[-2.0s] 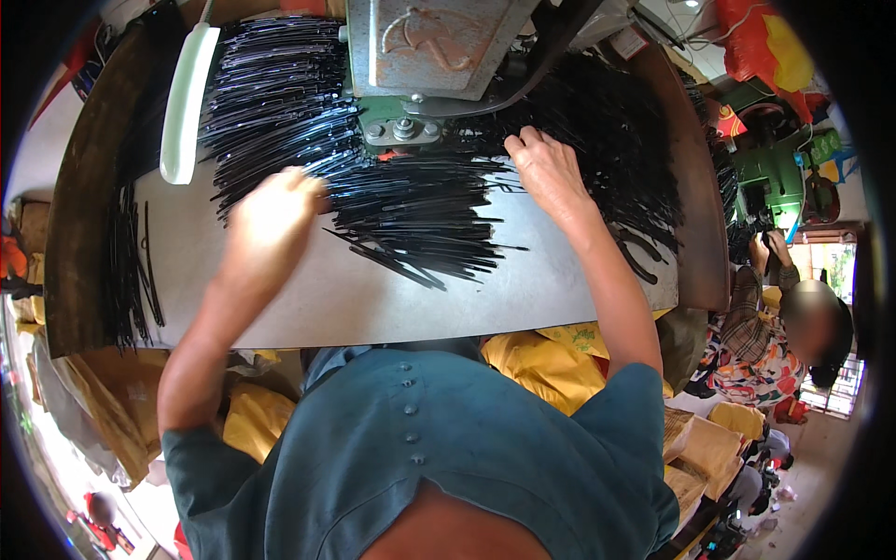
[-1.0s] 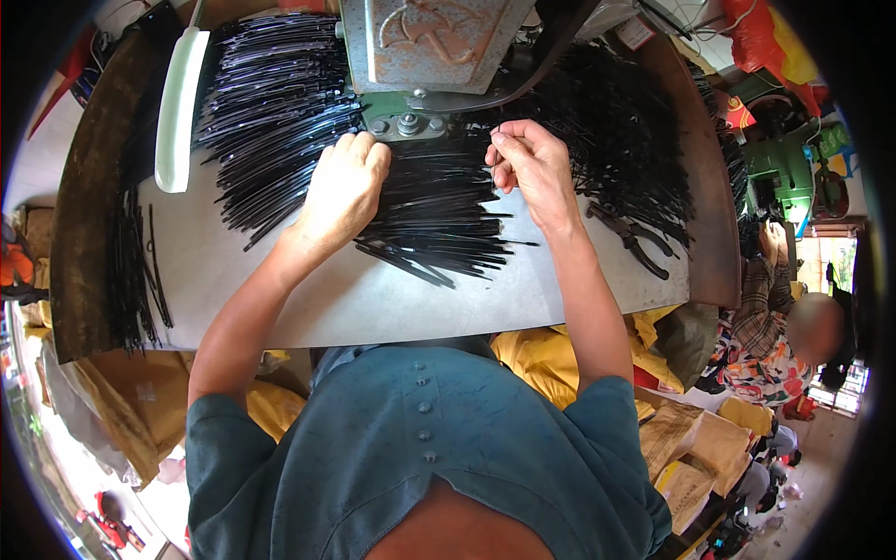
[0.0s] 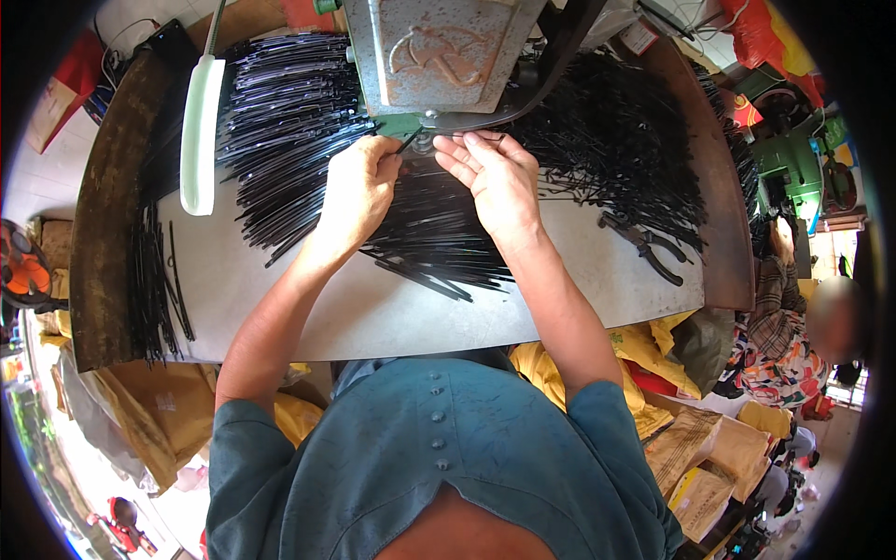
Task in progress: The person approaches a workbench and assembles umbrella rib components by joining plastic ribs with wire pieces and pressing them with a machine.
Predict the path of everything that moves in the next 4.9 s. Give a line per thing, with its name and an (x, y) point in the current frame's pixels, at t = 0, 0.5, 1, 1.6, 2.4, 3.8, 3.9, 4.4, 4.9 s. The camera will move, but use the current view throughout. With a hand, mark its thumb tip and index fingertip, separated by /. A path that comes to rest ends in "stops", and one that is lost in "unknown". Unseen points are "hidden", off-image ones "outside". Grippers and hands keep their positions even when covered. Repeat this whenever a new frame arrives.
short black rib strut: (473, 137) (471, 135) (463, 137) (502, 207) (459, 184) (456, 137) stops
black jointed umbrella rib: hidden hidden hidden (329, 181) (387, 152) (391, 144) (393, 143) (400, 130) (402, 131)
left hand: (397, 157)/(396, 143) (400, 154)/(402, 145) (416, 159)/(412, 158) (340, 203)/(337, 195) (377, 168)/(381, 146) (416, 188)/(404, 167) (411, 159)/(419, 172) (382, 124)/(396, 138) (383, 126)/(399, 140)
right hand: (473, 134)/(467, 134) (477, 132)/(472, 132) (475, 138)/(469, 140) (500, 165)/(502, 180) (442, 141)/(444, 161) (484, 127)/(469, 128) (491, 122)/(474, 124) (480, 117)/(460, 117) (481, 123)/(462, 123)

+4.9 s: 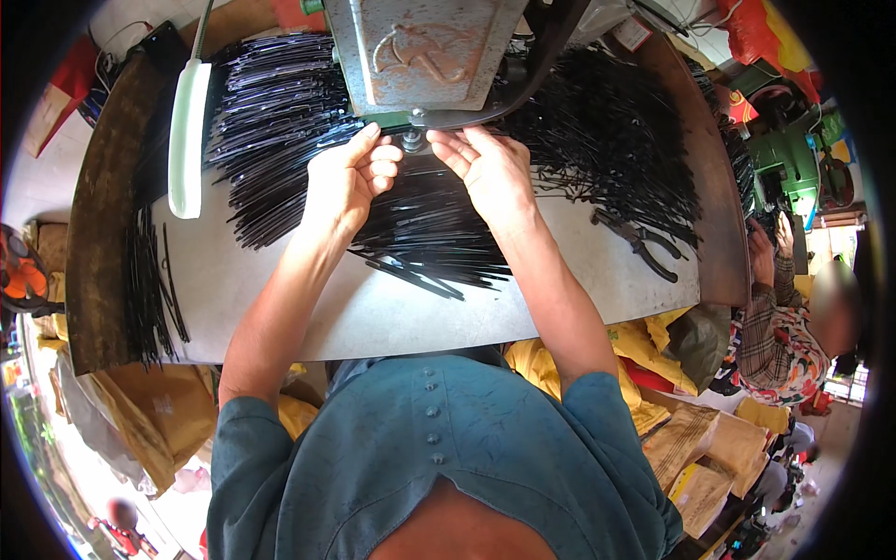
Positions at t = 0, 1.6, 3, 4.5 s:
short black rib strut: (448, 130) (422, 207) (365, 254) (380, 245)
black jointed umbrella rib: (392, 130) (410, 190) (354, 231) (368, 218)
thin black wire: hidden hidden (498, 239) (425, 240)
left hand: (373, 126)/(389, 139) (371, 146)/(377, 146) (394, 171)/(399, 156) (405, 164)/(400, 174)
right hand: (472, 121)/(453, 122) (616, 193)/(614, 187) (429, 143)/(427, 155) (418, 146)/(417, 161)

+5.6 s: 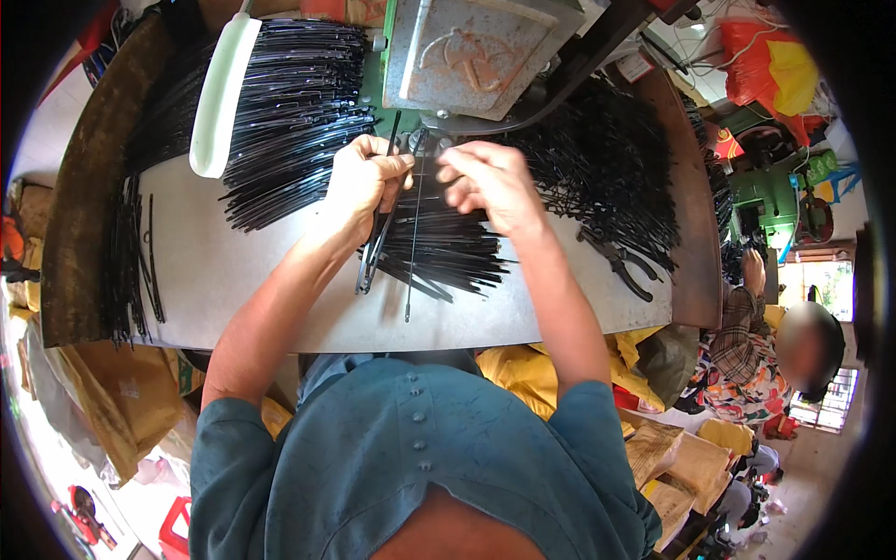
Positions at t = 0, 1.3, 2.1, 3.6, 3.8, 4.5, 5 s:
black jointed umbrella rib: (374, 224) (157, 266) stops
thin black wire: (414, 245) (167, 290) stops
short black rib strut: hidden (547, 158) (485, 153) (461, 141) (460, 141) (459, 142) (491, 203)
slim black umbrella rib: hidden hidden (382, 176) (402, 142) (403, 139) (412, 137) hidden
left hand: (411, 156)/(397, 160) (364, 195)/(369, 184) (377, 185)/(375, 174) (394, 150)/(401, 133) (396, 149)/(402, 133) (384, 161)/(405, 136) (439, 194)/(439, 204)
right hand: (454, 152)/(449, 162) (543, 161)/(545, 160) (485, 151)/(481, 150) (459, 140)/(458, 136) (459, 141)/(459, 136) (459, 140)/(461, 137) (495, 186)/(492, 179)

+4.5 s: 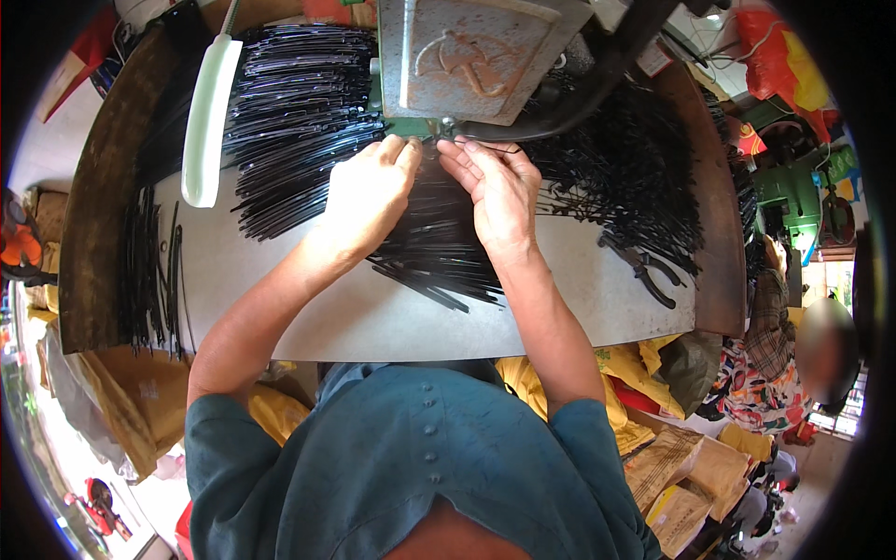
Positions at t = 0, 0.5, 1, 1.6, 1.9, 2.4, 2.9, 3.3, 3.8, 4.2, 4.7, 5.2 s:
short black rib strut: (473, 144) (507, 208) (485, 229) (467, 199) (467, 199) (462, 198) (438, 170) (465, 140) (466, 141) (461, 140) (457, 138) (447, 198)
black jointed umbrella rib: hidden hidden (335, 161) (395, 148) (400, 148) (397, 148) (382, 186) (408, 135) (409, 133) (406, 136) (403, 140) (423, 193)
left hand: (397, 166)/(418, 141) (453, 201)/(453, 211) (334, 184)/(335, 174) (384, 166)/(396, 143) (393, 161)/(401, 140) (376, 165)/(387, 147) (389, 202)/(380, 181) (390, 125)/(404, 143) (388, 126)/(404, 141) (389, 130)/(402, 144) (374, 134)/(387, 147) (385, 143)/(394, 146)
right hand: (474, 143)/(475, 139) (511, 191)/(508, 183) (481, 185)/(482, 197) (454, 153)/(450, 174) (455, 151)/(450, 173) (447, 152)/(446, 173) (448, 157)/(440, 170) (497, 130)/(478, 127) (496, 137)/(479, 134) (492, 136)/(477, 132) (500, 145)/(489, 153) (610, 210)/(605, 201)

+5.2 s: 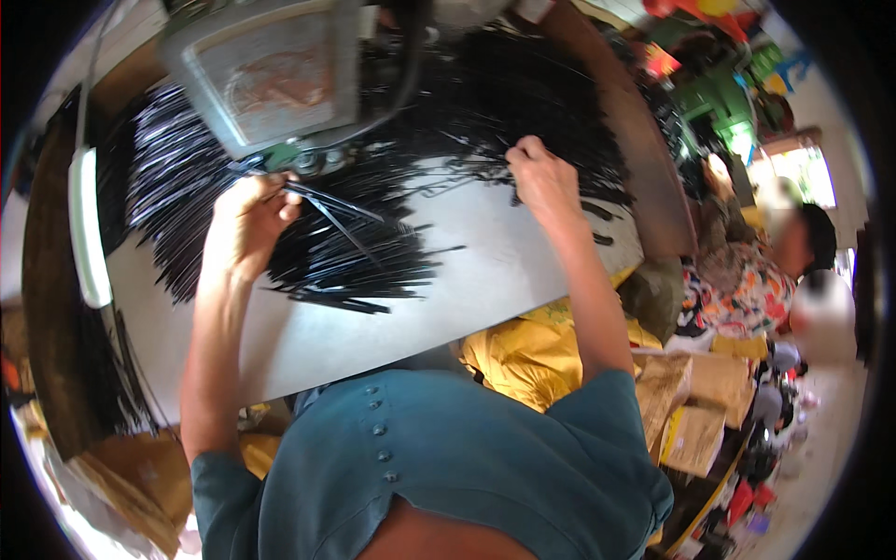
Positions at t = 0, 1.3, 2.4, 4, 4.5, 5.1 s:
short black rib strut: (343, 207) (284, 317) (285, 291) (288, 290) (292, 289) (301, 280)
black jointed umbrella rib: (319, 210) (277, 281) (270, 265) (272, 264) (273, 259) (279, 254)
thin black wire: (504, 144) (386, 288) (406, 247) (402, 249) (369, 263) (340, 264)
left hand: (269, 175)/(280, 173) (307, 214)/(313, 210) (307, 195)/(304, 189) (308, 193)/(306, 190) (308, 191)/(303, 202) (311, 181)/(307, 194)
right hand: (521, 168)/(513, 160) (336, 222)/(340, 230) (328, 158)/(325, 173) (326, 160)/(322, 175) (331, 169)/(330, 181) (321, 163)/(320, 175)

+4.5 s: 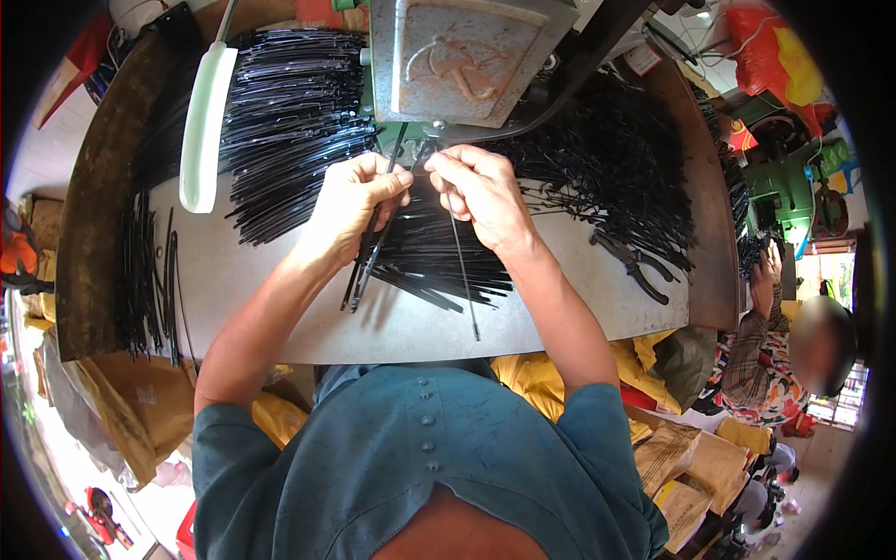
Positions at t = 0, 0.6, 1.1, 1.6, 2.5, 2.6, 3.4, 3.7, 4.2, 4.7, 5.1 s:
black jointed umbrella rib: (370, 228) (376, 225) (374, 222) (378, 222) (200, 248) stops
thin black wire: (461, 259) (432, 252) (419, 252) (396, 258) (217, 258) stops
short black rib strut: hidden hidden hidden hidden hidden hidden (484, 161) (456, 171) (446, 166) (443, 228) (442, 227)
slim black umbrella rib: hidden hidden hidden hidden hidden hidden (401, 176) (392, 187) (387, 212) (388, 155) (399, 152)
left hand: (411, 173)/(402, 182) (415, 165)/(407, 176) (414, 164)/(408, 173) (415, 162)/(403, 162) (309, 207)/(314, 188) (331, 203)/(335, 187) (399, 193)/(399, 184) (385, 199)/(385, 190) (404, 206)/(400, 209) (368, 167)/(379, 155) (381, 162)/(391, 150)
right hand: (438, 160)/(433, 171) (430, 151)/(424, 162) (426, 149)/(422, 162) (440, 153)/(432, 167) (544, 181)/(538, 173) (546, 181)/(540, 174) (491, 165)/(481, 165) (455, 169)/(450, 173) (450, 170)/(450, 182) (458, 174)/(453, 174) (443, 164)/(441, 167)

